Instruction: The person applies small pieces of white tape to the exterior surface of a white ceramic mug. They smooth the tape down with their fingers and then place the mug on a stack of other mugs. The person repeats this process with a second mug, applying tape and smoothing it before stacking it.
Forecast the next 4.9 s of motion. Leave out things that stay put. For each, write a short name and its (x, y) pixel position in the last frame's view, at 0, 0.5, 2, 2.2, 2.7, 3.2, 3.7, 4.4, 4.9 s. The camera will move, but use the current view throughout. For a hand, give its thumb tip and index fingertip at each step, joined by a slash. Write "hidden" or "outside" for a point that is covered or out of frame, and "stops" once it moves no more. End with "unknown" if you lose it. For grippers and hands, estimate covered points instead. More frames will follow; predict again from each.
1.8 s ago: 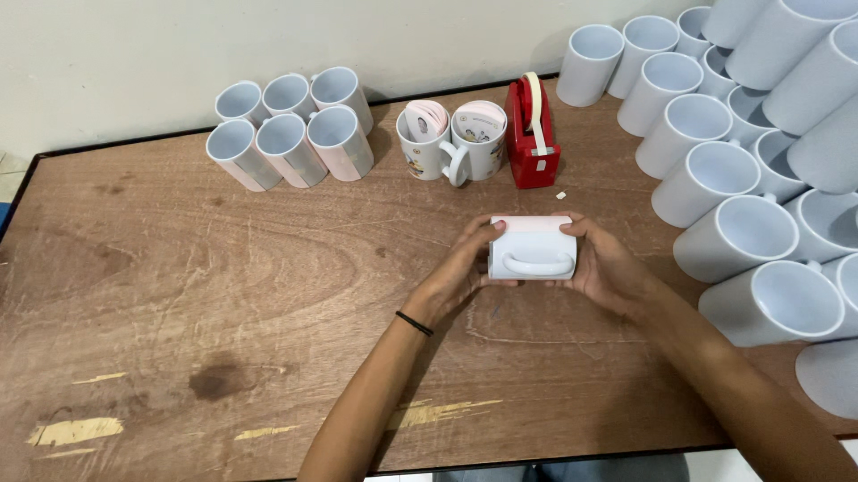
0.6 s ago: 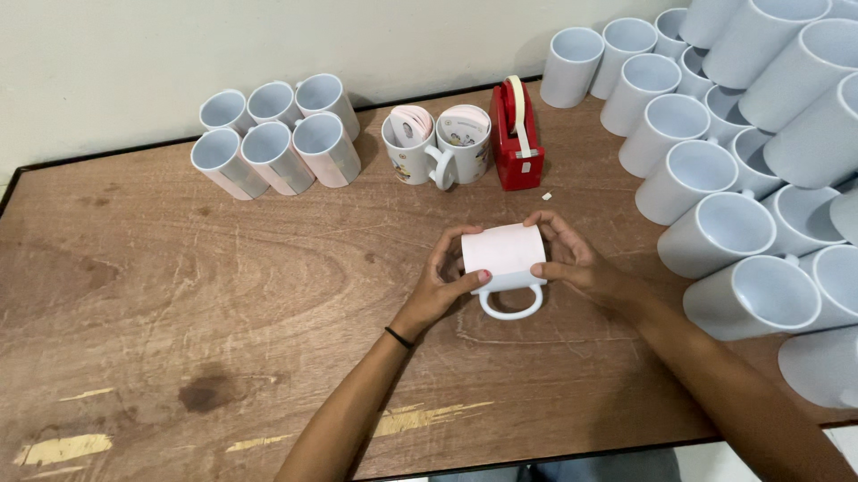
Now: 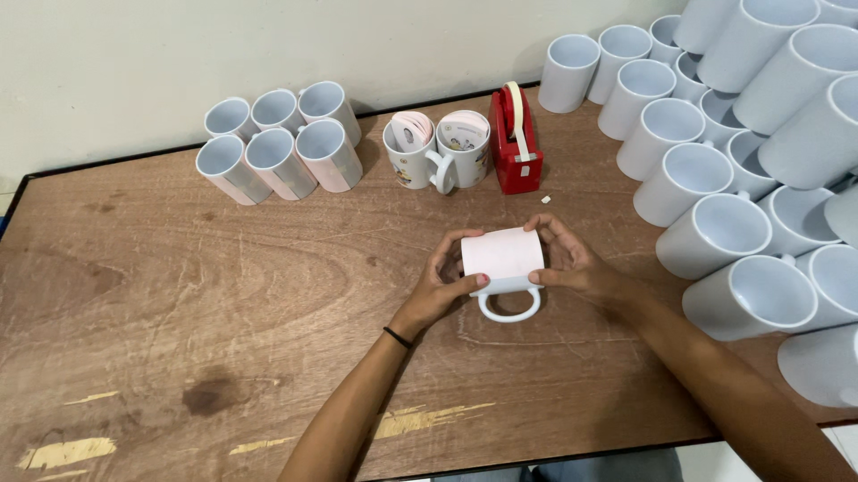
white mug with pale pink paper wrap: (503, 261) (507, 267) (512, 280) (511, 275) (511, 273) (511, 276) (509, 274) (518, 277) (524, 285)
small piece of white tape: hidden hidden (540, 174) (548, 190) (525, 294) (518, 298) (519, 295) hidden hidden
left hand: (486, 278)/(477, 230) (492, 287)/(482, 237) (503, 308)/(496, 252) (502, 301)/(495, 247) (505, 297)/(494, 244) (505, 302)/(496, 249) (501, 293)/(490, 241) (503, 292)/(492, 244) (512, 304)/(500, 252)
right hand: (528, 280)/(525, 230) (553, 216)/(543, 194) (544, 180)/(546, 157) (551, 193)/(569, 174) (527, 295)/(551, 290) (522, 294)/(553, 284) (524, 311)/(568, 276) (516, 298)/(562, 239) (518, 304)/(559, 246)

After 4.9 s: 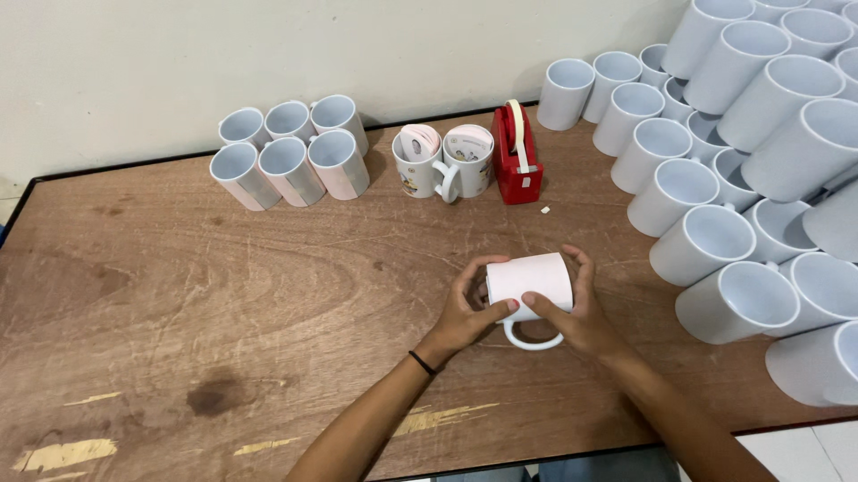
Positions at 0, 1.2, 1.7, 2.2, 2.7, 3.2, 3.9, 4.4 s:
white mug with pale pink paper wrap: (528, 287) (525, 297) (519, 298) (513, 301) stops
left hand: (517, 304)/(505, 255) (491, 275)/(476, 232) (500, 272)/(500, 262) (498, 274)/(497, 266) stops
right hand: (524, 304)/(560, 251) (552, 268)/(530, 262) (546, 271)/(530, 259) (542, 274)/(524, 265) (538, 274)/(522, 268) (554, 249)/(530, 260) (521, 159)/(524, 162) (527, 160)/(528, 157)

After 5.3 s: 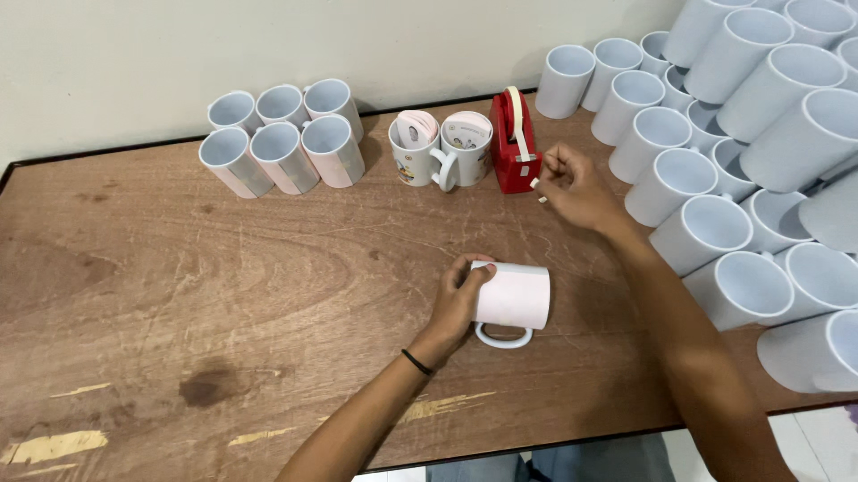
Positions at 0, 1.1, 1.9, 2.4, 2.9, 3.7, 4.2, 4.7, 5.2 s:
white mug with pale pink paper wrap: (511, 296) (494, 334) stops
small piece of white tape: (535, 183) (501, 307) stops
left hand: (496, 266)/(496, 258) (498, 297)/(503, 297) stops
right hand: (538, 184)/(552, 175) (497, 319)/(509, 296) (502, 312)/(508, 283) (502, 311)/(513, 279) (496, 321)/(507, 295) (499, 318)/(506, 294) (508, 312)/(511, 288) (504, 306)/(514, 286) (508, 315)/(519, 288)

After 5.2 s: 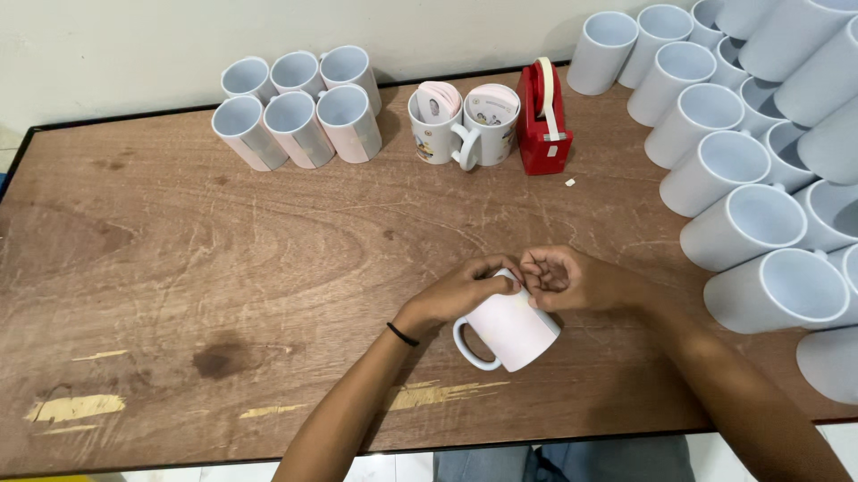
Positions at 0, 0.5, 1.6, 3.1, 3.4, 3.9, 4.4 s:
white mug with pale pink paper wrap: (511, 327) (512, 328) (512, 326) (512, 276) stops
left hand: (517, 287)/(524, 284) (518, 283)/(525, 284) (515, 273)/(520, 282) (513, 240)/(522, 253) stops
right hand: (527, 304)/(541, 277) (527, 308)/(538, 279) (516, 285)/(531, 276) (539, 272)/(542, 200) (542, 283)/(542, 201) (539, 279)/(538, 209) (543, 278)/(543, 211)

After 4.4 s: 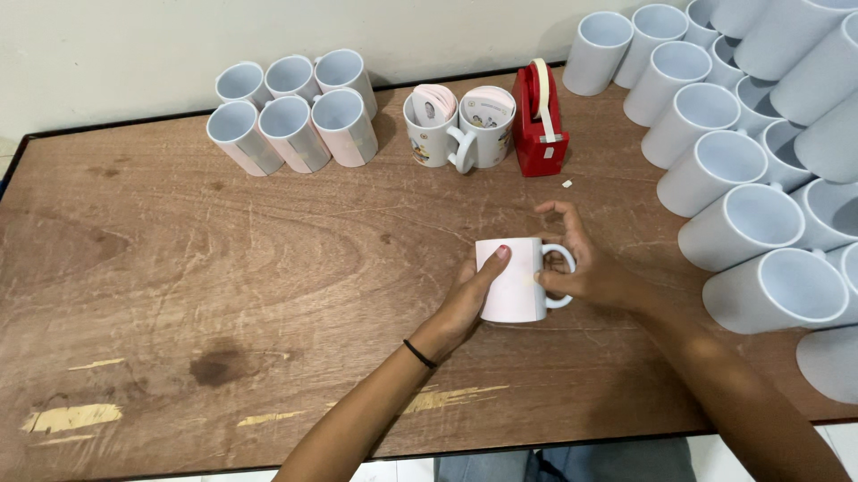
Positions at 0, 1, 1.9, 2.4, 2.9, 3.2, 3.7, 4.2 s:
white mug with pale pink paper wrap: (511, 280) (510, 277) (509, 221) (488, 218) (369, 210) (354, 214) (348, 212) (319, 210)
left hand: (512, 243)/(515, 252) (513, 240)/(513, 247) (438, 216)/(483, 239) (366, 199)/(401, 214) (279, 210)/(285, 169) (270, 208)/(293, 175) (277, 222)/(302, 194) (301, 240)/(292, 214)
right hand: (541, 280)/(540, 213) (541, 265)/(546, 217) (563, 217)/(563, 244) (540, 214)/(534, 240) (409, 179)/(403, 197) (372, 159)/(358, 167) (403, 226)/(388, 170) (342, 230)/(332, 183)

